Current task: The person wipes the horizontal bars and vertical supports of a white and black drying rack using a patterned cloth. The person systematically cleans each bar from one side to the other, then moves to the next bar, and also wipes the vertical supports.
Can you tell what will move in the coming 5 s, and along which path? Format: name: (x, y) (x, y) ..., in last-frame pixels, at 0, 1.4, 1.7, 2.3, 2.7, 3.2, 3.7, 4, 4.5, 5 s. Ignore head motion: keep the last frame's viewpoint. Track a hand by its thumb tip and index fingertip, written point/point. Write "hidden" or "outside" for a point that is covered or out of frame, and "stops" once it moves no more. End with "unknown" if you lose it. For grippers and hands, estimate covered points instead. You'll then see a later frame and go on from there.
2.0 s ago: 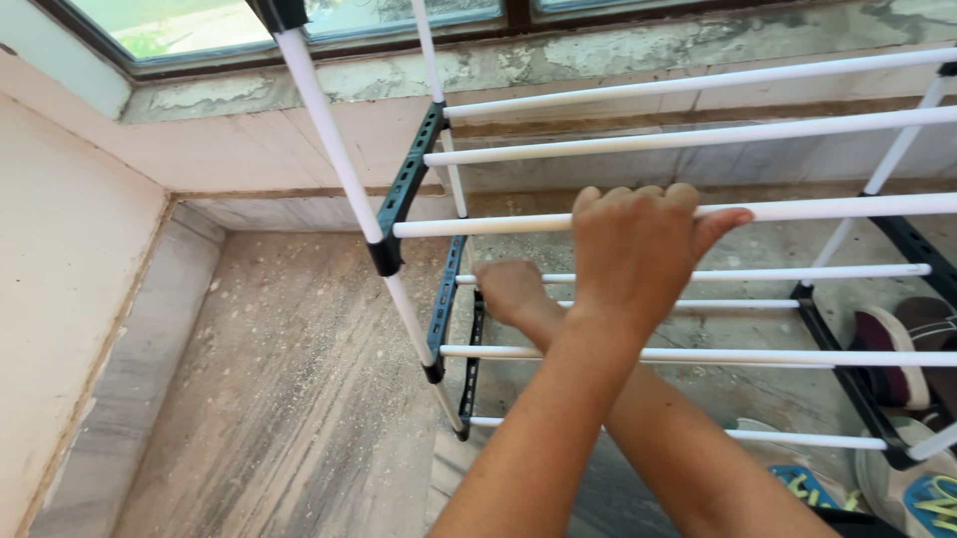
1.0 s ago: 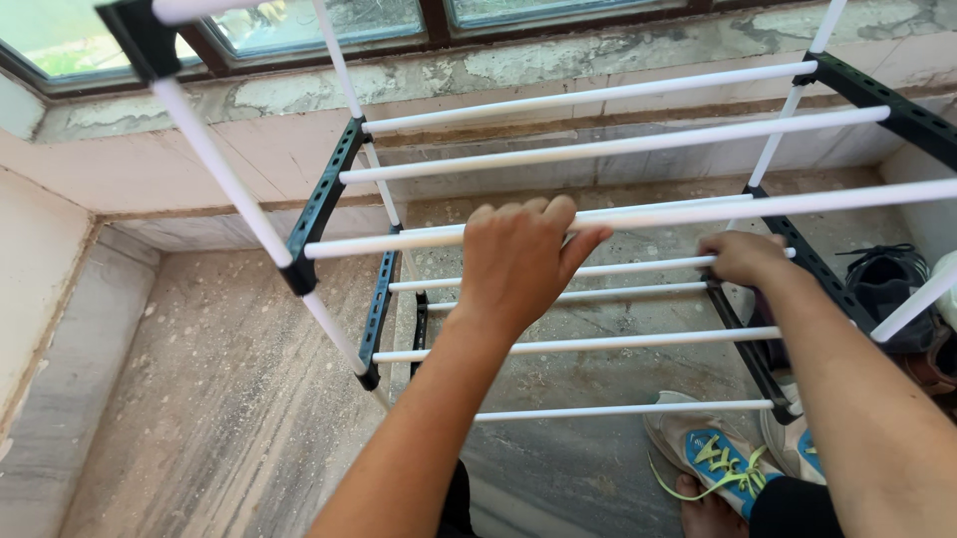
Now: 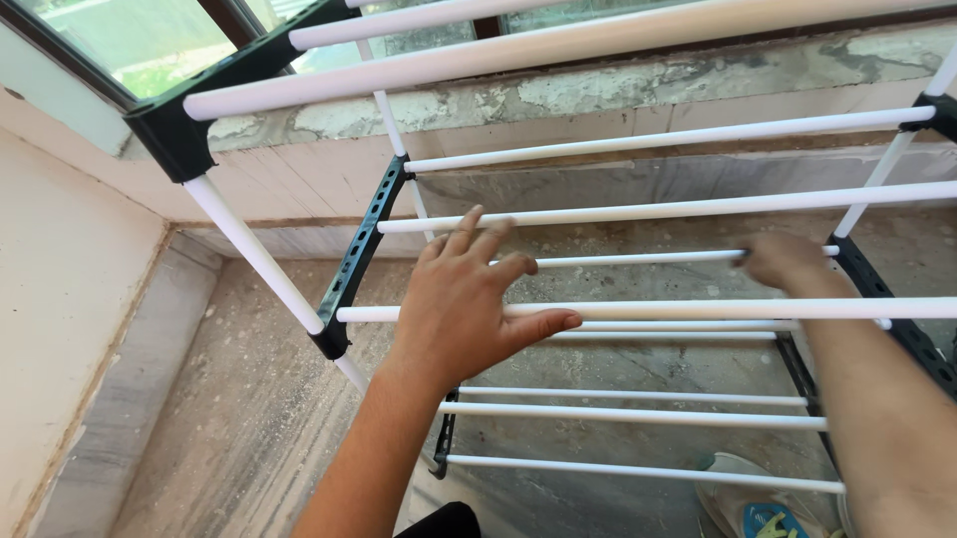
white and black tiered rack: (636, 262) (656, 288) (656, 297) (667, 314) (642, 291) (643, 268) (619, 248) (625, 247) (653, 249) (636, 223)
brown patterned cloth: (746, 260) (823, 254) (847, 280) (887, 474) (911, 286) (842, 250) (805, 239) (814, 250) (833, 242) (826, 216)
left hand: (577, 326)/(525, 275) (576, 342)/(504, 292) (579, 350)/(500, 306) (590, 368)/(551, 357) (575, 295)/(538, 315) (470, 207)/(498, 230) (452, 204)/(460, 208) (462, 208)/(479, 206) (461, 212)/(510, 218) (506, 209)/(507, 202)
right hand: (742, 260)/(732, 263) (834, 270)/(811, 241) (841, 313)/(812, 293) (897, 509)/(841, 464) (872, 319)/(910, 212) (845, 265)/(833, 229) (822, 247)/(808, 214) (830, 239)/(819, 219) (836, 249)/(820, 220) (828, 234)/(857, 157)

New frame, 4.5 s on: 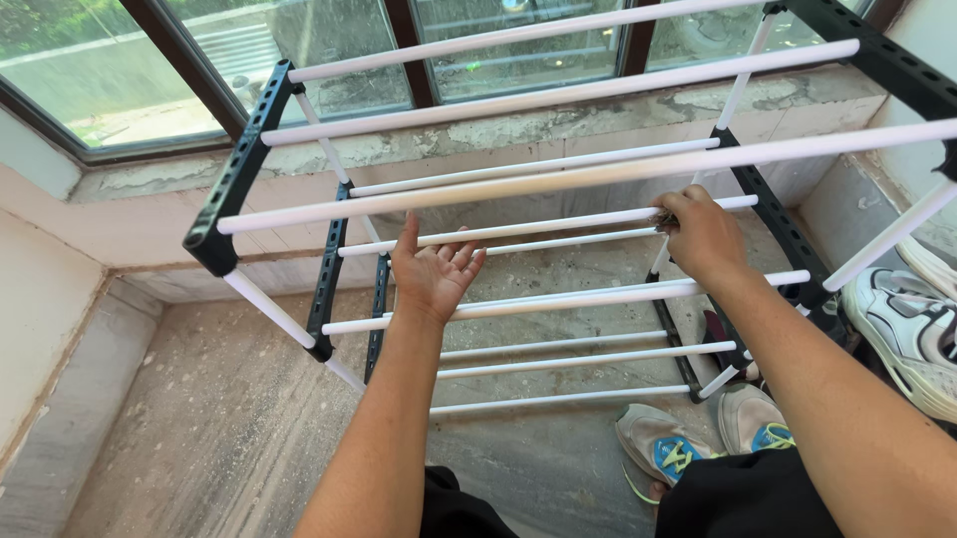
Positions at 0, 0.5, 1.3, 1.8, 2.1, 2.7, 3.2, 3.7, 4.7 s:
white and black tiered rack: (546, 232) (532, 214) (522, 216) (522, 216) (526, 219) (519, 224) (527, 222) stops
brown patterned cloth: (665, 223) (654, 204) (572, 230) (921, 48) (823, 107) (876, 93) (912, 177) (856, 228) (823, 231)
left hand: (410, 218)/(449, 228) (444, 217)/(445, 217) (549, 231)/(546, 215) (479, 231)/(479, 196) (466, 198)/(434, 177) (453, 214)/(442, 178) stops
right hand: (668, 227)/(655, 209) (658, 216)/(663, 165) (589, 236)/(579, 208) (872, 167)/(875, 115) (758, 198)/(748, 132) (851, 158)/(840, 106) (861, 171)/(917, 129) (846, 186)/(854, 196) (840, 203)/(843, 219)

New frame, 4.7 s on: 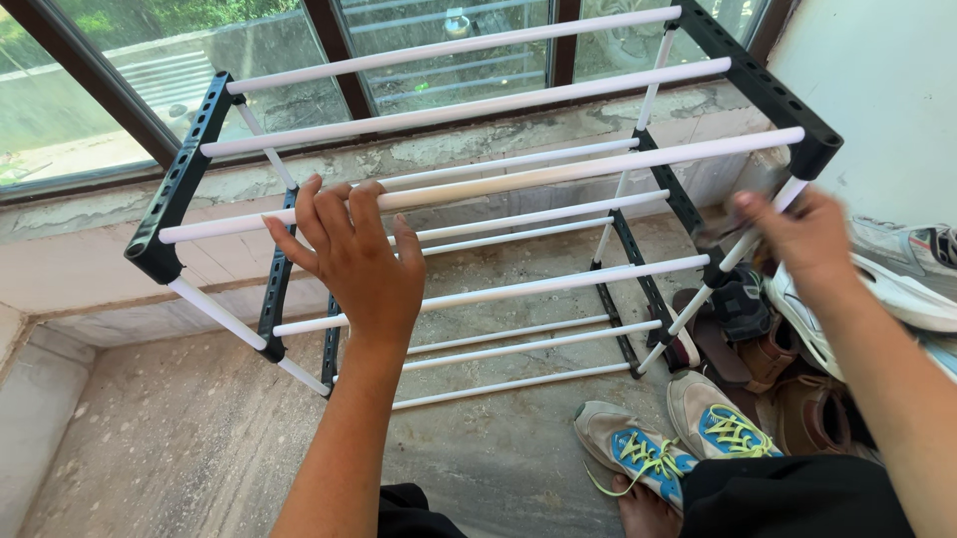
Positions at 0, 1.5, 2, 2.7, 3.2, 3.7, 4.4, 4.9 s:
white and black tiered rack: (471, 229) (467, 201) (471, 198) (482, 182) hidden hidden (470, 206) (469, 218)
brown patterned cloth: (733, 224) (662, 254) (667, 222) (647, 315) (645, 350) (644, 350) (619, 211) (578, 255)
left hand: (401, 226)/(382, 193) (475, 170)/(453, 50) (477, 154)/(453, 22) (456, 121)/(419, 6) unknown
right hand: (743, 198)/(748, 212) (668, 243)/(673, 236) (676, 208)/(683, 213) (662, 300)/(662, 287) (642, 326)/(641, 319) (645, 337)/(642, 323) (625, 213)/(612, 176) (443, 274)/(433, 275)

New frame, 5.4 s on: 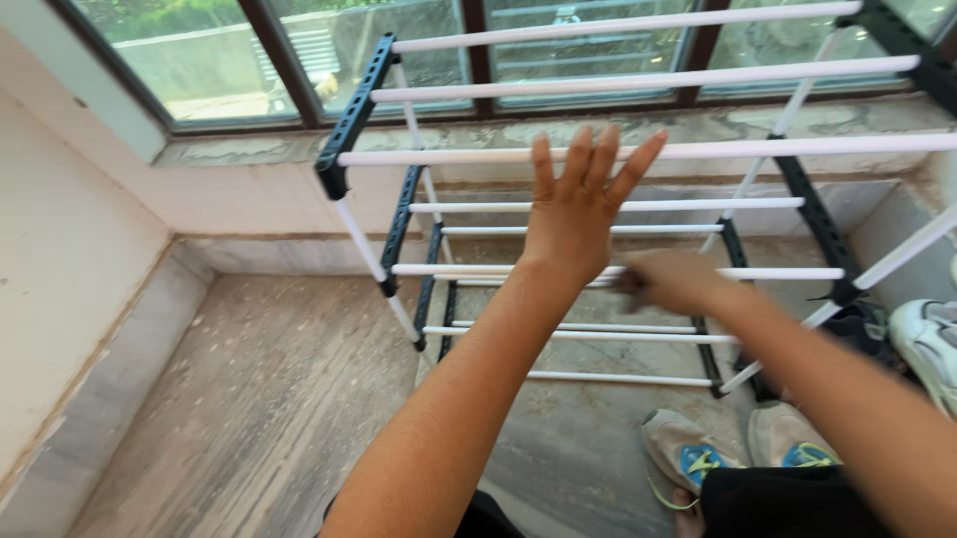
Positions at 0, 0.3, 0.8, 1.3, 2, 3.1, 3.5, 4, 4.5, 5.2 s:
white and black tiered rack: (613, 209) (590, 217) (520, 226) (496, 225) (494, 198) (664, 168) (670, 157) (667, 155) (653, 173) (655, 174)
brown patterned cloth: (631, 284) (750, 288) (545, 283) (351, 182) (330, 190) (613, 160) (676, 76) (586, 187) (658, 115) (530, 368)
left hand: (598, 221)/(657, 136) (502, 204)/(510, 144) (307, 186)/(298, 158) (306, 204)/(290, 157) (309, 217)/(290, 188) (590, 218)/(594, 220) (550, 206)/(533, 181) (568, 206)/(604, 233) (570, 207)/(612, 243) (582, 211)/(586, 236)
right hand: (634, 299)/(623, 282) (761, 297)/(756, 277) (562, 282)/(543, 269) (333, 213)/(328, 194) (326, 159)/(326, 160) (623, 122)/(625, 121) (682, 18)/(669, 24) (579, 163)/(588, 149) (677, 100)/(677, 80) (528, 308)/(525, 302)

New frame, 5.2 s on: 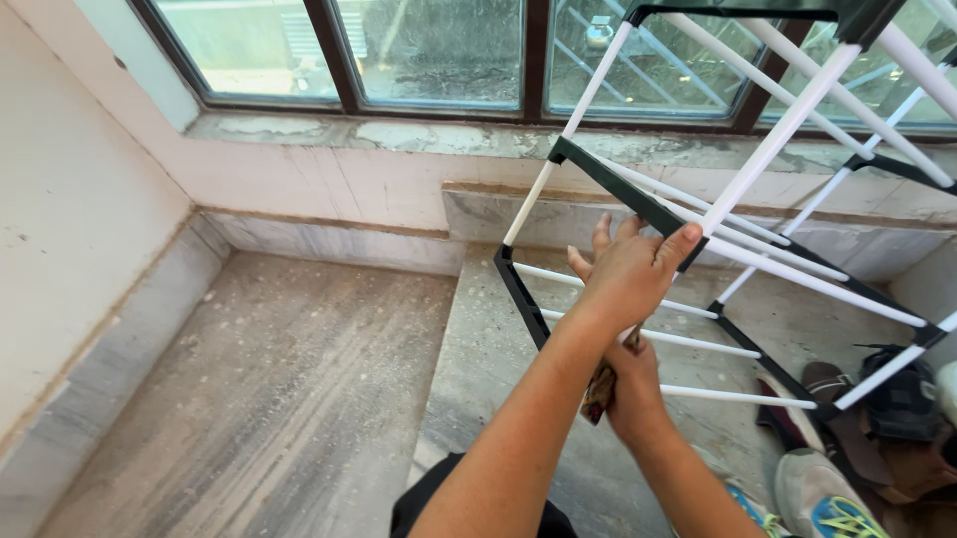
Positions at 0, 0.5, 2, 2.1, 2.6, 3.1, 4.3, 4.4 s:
white and black tiered rack: (778, 202) (779, 203) (795, 172) (801, 169) (811, 156) (804, 162) (756, 176) (747, 188)
brown patterned cloth: (601, 389) (639, 345) (766, 252) (798, 268) (749, 239) (703, 270) (812, 336) (813, 355)
left hand: (695, 233)/(679, 258) (694, 234)/(676, 249) (669, 210)/(637, 241) (662, 209)/(629, 236) (668, 192)/(634, 219) (668, 236)/(622, 219) (584, 214)/(553, 228) (555, 218)/(526, 231)
right hand: (606, 326)/(602, 318) (640, 272)/(637, 273) (754, 239)/(769, 261) (805, 229)/(818, 244) (749, 194)/(742, 186) (713, 283)/(682, 244) (822, 348)/(802, 333) (823, 361)/(809, 351)

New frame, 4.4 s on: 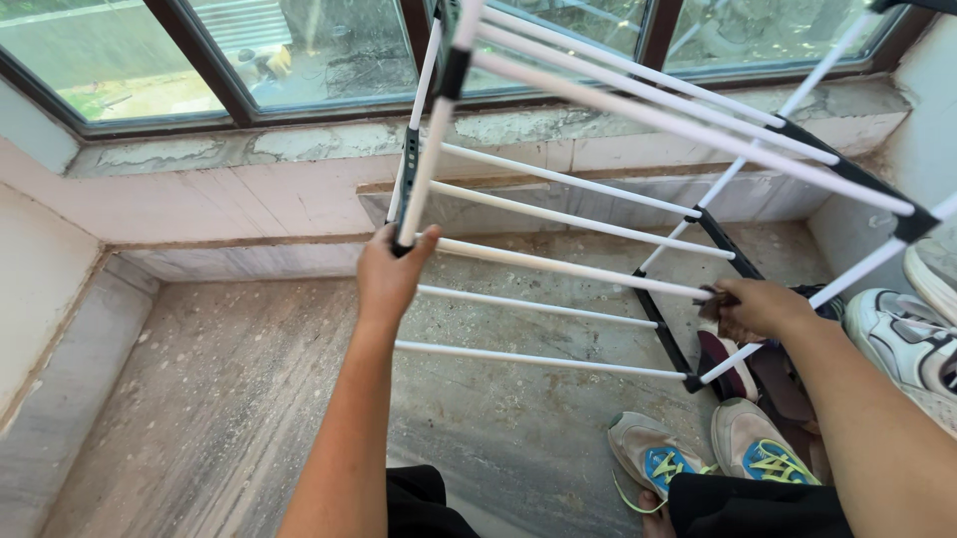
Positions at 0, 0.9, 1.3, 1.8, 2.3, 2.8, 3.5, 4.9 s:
white and black tiered rack: (628, 164) (570, 199) (566, 209) (580, 208) (576, 197) (581, 208) (573, 213) (573, 216)
brown patterned cloth: (718, 309) (667, 308) (675, 236) (752, 249) (561, 257) (404, 310) (784, 291) (805, 228)
left hand: (437, 231)/(416, 244) (366, 266)/(367, 279) (382, 282)/(380, 285) (378, 274)/(376, 274) (370, 258)/(379, 266) (370, 244)/(390, 264) (349, 246)/(365, 266) (361, 267)/(363, 268)
right hand: (726, 314)/(715, 306) (697, 327)/(670, 310) (684, 256)/(671, 216) (773, 257)/(768, 228) (577, 252)/(573, 246) (410, 302)/(411, 286) (776, 247)/(770, 244) (822, 238)/(803, 214)

